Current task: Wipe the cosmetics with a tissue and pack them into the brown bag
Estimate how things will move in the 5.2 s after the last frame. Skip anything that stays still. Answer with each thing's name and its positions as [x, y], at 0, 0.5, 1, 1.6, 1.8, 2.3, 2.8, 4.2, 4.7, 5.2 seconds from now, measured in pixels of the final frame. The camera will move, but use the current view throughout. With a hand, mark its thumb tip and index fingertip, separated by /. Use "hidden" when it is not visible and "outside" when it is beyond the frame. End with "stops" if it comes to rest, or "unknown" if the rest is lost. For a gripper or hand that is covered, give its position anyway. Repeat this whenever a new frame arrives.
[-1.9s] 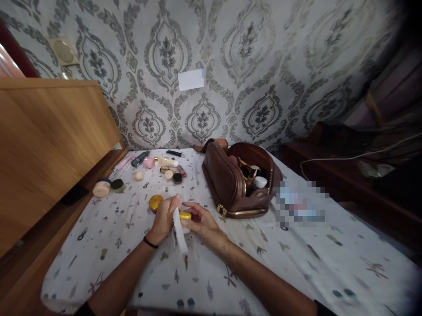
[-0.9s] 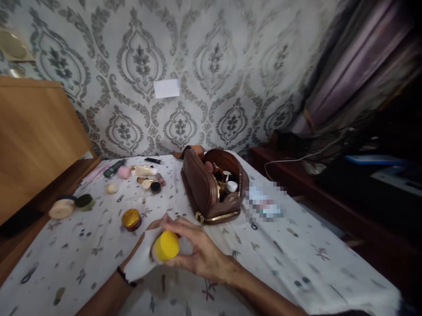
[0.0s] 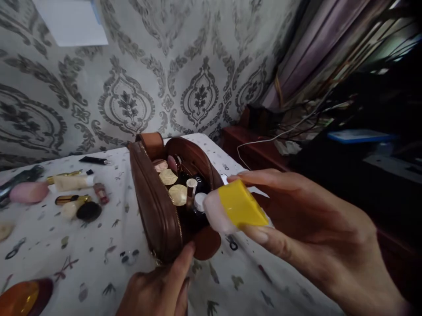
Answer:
small jar with yellow lid: [234, 209] [195, 221] [186, 222] [183, 220] [181, 219] hidden hidden [182, 222] [180, 220] [178, 217]
left hand: [182, 278]/[195, 242] [179, 276]/[192, 241] [183, 283]/[193, 245] [187, 288]/[195, 243] [186, 286]/[192, 244] [187, 289]/[195, 246] [185, 290]/[191, 247] [182, 281]/[193, 245] unknown
right hand: [243, 224]/[241, 180] [198, 230]/[187, 226] [190, 232]/[187, 226] [192, 229]/[190, 230] [188, 222]/[189, 226] [191, 229]/[192, 229] unknown

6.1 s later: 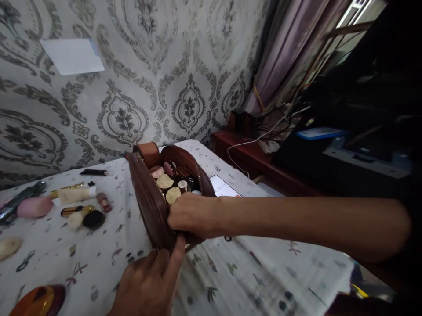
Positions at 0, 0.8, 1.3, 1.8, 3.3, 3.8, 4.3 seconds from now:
left hand: [171, 261]/[181, 238] [165, 263]/[182, 240] [164, 263]/[182, 239] [170, 261]/[182, 237] [169, 269]/[183, 242] unknown

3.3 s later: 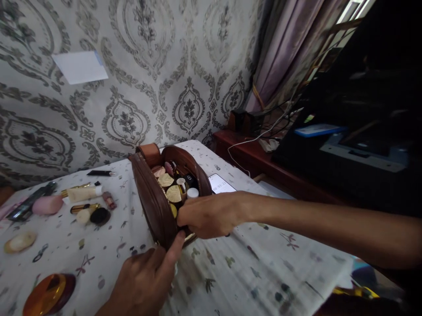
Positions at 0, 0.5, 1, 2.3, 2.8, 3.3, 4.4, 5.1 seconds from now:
white tissue: hidden hidden hidden [72, 288] [81, 276] [90, 266] outside outside
small jar with black lid: [100, 216] [100, 216] [100, 216] [100, 216] [97, 218] [100, 217] outside [105, 311]
right hand: [197, 228]/[199, 238] [223, 249]/[189, 238] [199, 274]/[170, 266] [132, 302]/[116, 303] unknown

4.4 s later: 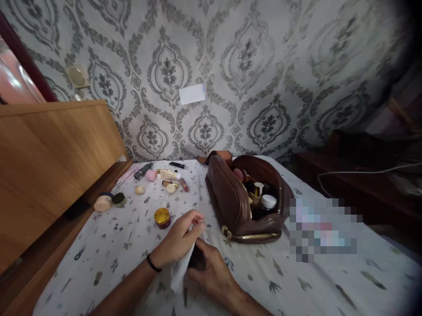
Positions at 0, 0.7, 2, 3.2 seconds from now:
white tissue: [181, 268] [195, 246] [190, 254] hidden
small jar with black lid: [196, 258] [200, 243] [195, 237] [284, 213]
left hand: [203, 223]/[206, 222] [209, 245]/[207, 226] [189, 224]/[195, 230] [254, 183]/[246, 189]
right hand: [184, 270]/[178, 248] [200, 231]/[195, 239] [194, 242]/[189, 238] [279, 223]/[276, 204]

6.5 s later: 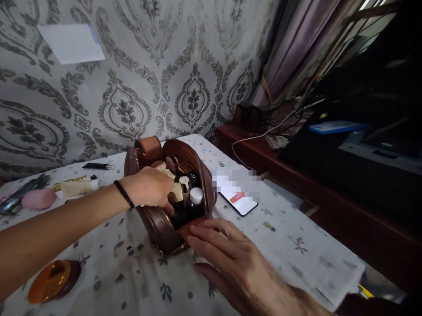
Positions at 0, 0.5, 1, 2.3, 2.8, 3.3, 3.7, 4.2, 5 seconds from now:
white tissue: hidden hidden hidden hidden hidden hidden [147, 204] [153, 193] [43, 295]
right hand: [195, 257]/[182, 239] [205, 248]/[189, 241] [207, 252]/[192, 244] [215, 240]/[197, 227] [194, 203]/[191, 202] [200, 202]/[192, 199] [207, 230]/[191, 225] [204, 238]/[189, 229] [211, 252]/[193, 239]

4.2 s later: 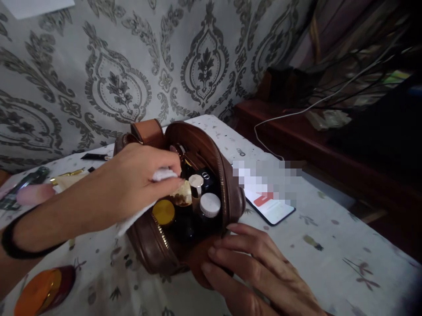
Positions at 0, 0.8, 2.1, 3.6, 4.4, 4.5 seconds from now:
white tissue: [142, 206] outside hidden outside hidden hidden
left hand: [179, 173]/[169, 182] [17, 276]/[26, 277] outside outside/[7, 302] [60, 206]/[69, 196] [60, 207]/[68, 198]
right hand: [219, 284]/[195, 269] outside outside outside outside outside

